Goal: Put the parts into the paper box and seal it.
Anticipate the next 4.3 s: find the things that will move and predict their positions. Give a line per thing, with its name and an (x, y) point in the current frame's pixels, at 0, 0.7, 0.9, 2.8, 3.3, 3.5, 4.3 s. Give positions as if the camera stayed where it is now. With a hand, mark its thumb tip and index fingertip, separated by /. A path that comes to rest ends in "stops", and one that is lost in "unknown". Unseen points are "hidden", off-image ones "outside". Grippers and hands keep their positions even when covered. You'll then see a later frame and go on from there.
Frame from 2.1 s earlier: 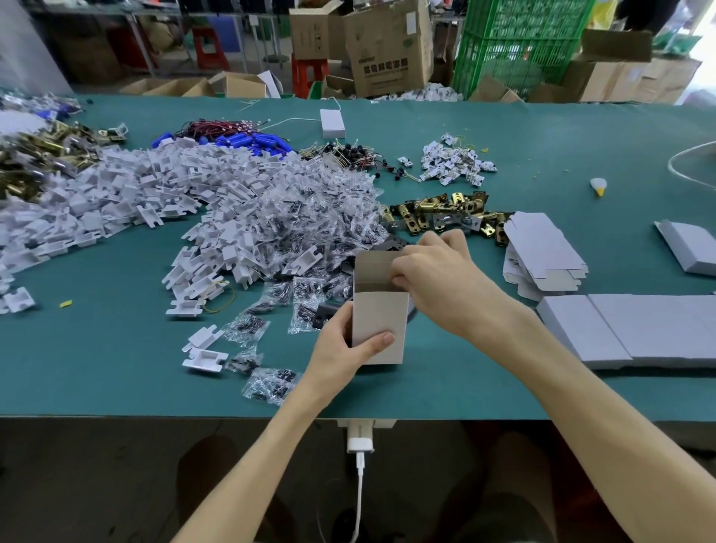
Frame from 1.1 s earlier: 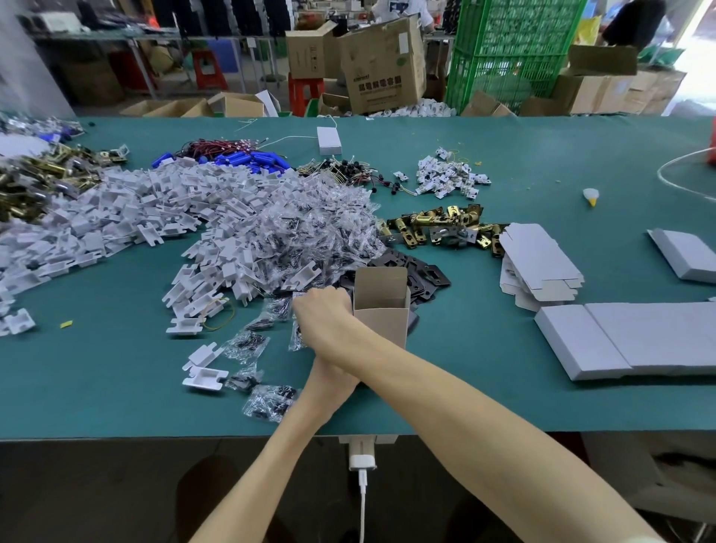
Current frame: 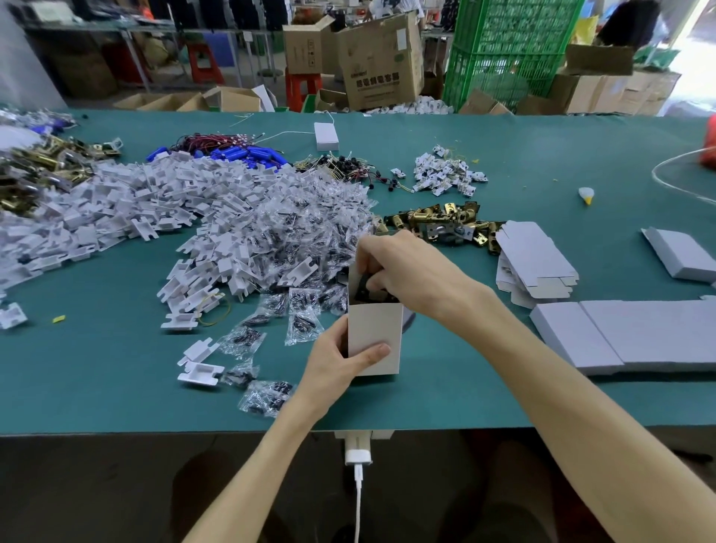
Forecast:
small white paper box: (375, 330) (374, 332) (374, 332) (374, 345) (372, 327) stops
small clear bag of screws: (303, 328) (303, 328) (303, 328) (312, 285) (375, 289) (373, 299) hidden
right hand: (377, 283)/(365, 271) (373, 293)/(363, 302) (374, 292)/(362, 304) (307, 281)/(302, 277) (375, 279)/(377, 274) (381, 282)/(389, 284) (406, 298)/(399, 302)

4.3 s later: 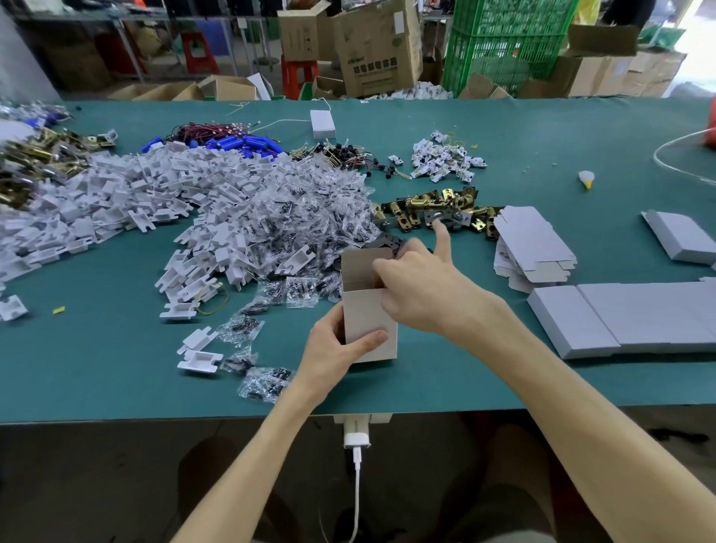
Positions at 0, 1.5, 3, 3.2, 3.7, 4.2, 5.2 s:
small white paper box: (369, 315) (369, 321) (373, 329) stops
left hand: (386, 331)/(371, 303) (350, 274)/(350, 290) (368, 283)/(371, 275) (367, 282)/(375, 282) (366, 291)/(374, 285) (363, 289)/(374, 284) (368, 294)/(373, 289)
right hand: (402, 283)/(395, 287) (386, 298)/(380, 291) (386, 296)/(384, 278) (396, 281)/(384, 283) (389, 288)/(381, 282) (389, 289)/(380, 284) (395, 292)/(384, 286)

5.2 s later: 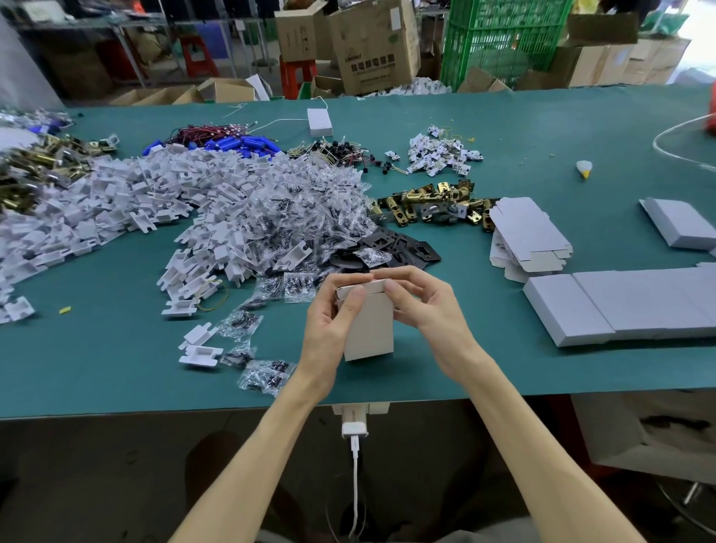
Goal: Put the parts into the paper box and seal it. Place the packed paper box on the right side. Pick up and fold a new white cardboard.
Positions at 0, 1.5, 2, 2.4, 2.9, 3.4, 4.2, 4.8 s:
small white paper box: (368, 321) (366, 314) (394, 310) (489, 280) (587, 300) (587, 299) (606, 296) (606, 296)
left hand: (361, 286)/(366, 280) (350, 278)/(367, 283) (376, 303)/(395, 308) (369, 327)/(385, 324) (372, 330)/(388, 326) stops
right hand: (387, 282)/(377, 277) (361, 324)/(380, 269) (378, 333)/(407, 278) (471, 301)/(493, 259) (498, 286)/(520, 252) (505, 303)/(521, 270) (515, 268)/(511, 249) (530, 252)/(521, 254)

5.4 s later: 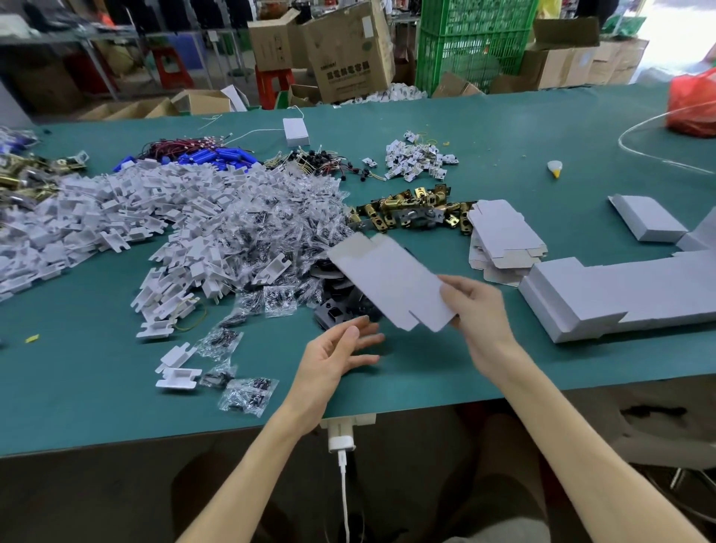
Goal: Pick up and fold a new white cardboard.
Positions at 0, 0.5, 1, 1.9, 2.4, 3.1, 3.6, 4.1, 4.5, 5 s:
white cardboard box blank: (392, 281) (337, 332) (332, 319) (351, 322) (354, 323) (354, 324) (348, 331) (344, 331) (339, 342) (365, 325)
left hand: (356, 325)/(368, 319) (351, 341)/(355, 305) (317, 306)/(346, 305) (360, 332)/(357, 305) (367, 340)/(360, 306) (369, 335)/(359, 302) (350, 330)/(361, 305) (345, 307)/(355, 305) (320, 310)/(365, 325) (344, 267)/(375, 299)
right hand: (444, 291)/(430, 280) (389, 332)/(374, 326) (372, 361)/(369, 321) (396, 324)/(378, 312) (398, 314)/(375, 309) (397, 319)/(375, 308) (378, 337)/(370, 319) (373, 344)/(366, 335) (383, 334)/(371, 329) (372, 329)/(366, 294)

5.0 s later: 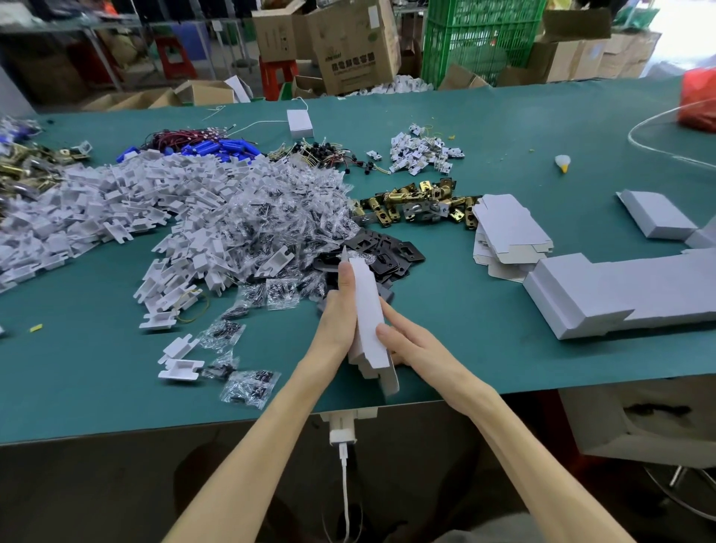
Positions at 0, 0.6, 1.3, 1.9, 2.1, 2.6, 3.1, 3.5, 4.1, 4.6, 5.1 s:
white cardboard box blank: (368, 319) (379, 325) (382, 323) (379, 334) (376, 341) (378, 337) (377, 338) (377, 350) (366, 369) (372, 378) (390, 383)
left hand: (348, 261)/(378, 293) (379, 301)/(374, 312) (367, 311)/(371, 323) (361, 315)/(368, 328) (360, 321)/(369, 326) (348, 305)/(368, 325) (359, 308)/(358, 287) (358, 317)/(366, 304) (357, 318)/(360, 297) (365, 322)/(367, 317) (378, 333)/(383, 325)
right hand: (375, 323)/(369, 288) (388, 318)/(373, 327) (406, 307)/(402, 337) (404, 305)/(401, 335) (406, 300)/(402, 335) (411, 303)/(400, 334) (390, 317)/(403, 284) (396, 314)/(387, 310) (389, 322)/(388, 302) (393, 321)/(387, 314) (396, 316)/(400, 313)

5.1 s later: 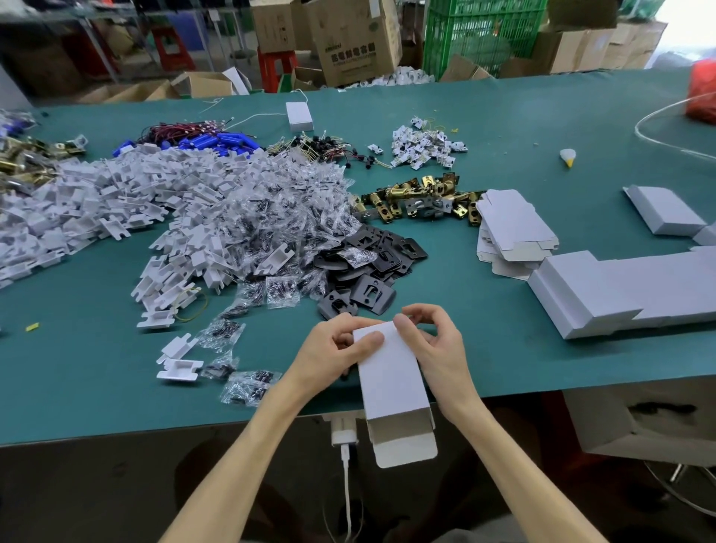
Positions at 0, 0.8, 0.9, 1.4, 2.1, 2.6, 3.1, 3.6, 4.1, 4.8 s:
white cardboard box blank: (393, 384) (368, 294) (393, 303) (408, 300) (415, 298) (412, 295) (411, 294) (406, 287) (398, 279) (389, 279)
left hand: (380, 333)/(385, 324) (340, 310)/(329, 286) (361, 324)/(357, 296) (372, 332)/(380, 313) (368, 320)/(371, 293) (366, 320)/(369, 299) (364, 319)/(366, 302) (368, 320)/(362, 311) (373, 326)/(353, 317) (374, 325)/(352, 321)
right hand: (399, 316)/(403, 313) (410, 306)/(409, 291) (411, 304)/(399, 295) (414, 309)/(410, 297) (420, 315)/(414, 299) (418, 309)/(411, 294) (415, 309)/(409, 294) (381, 341)/(432, 279) (384, 339)/(426, 269) (386, 335)/(419, 272)

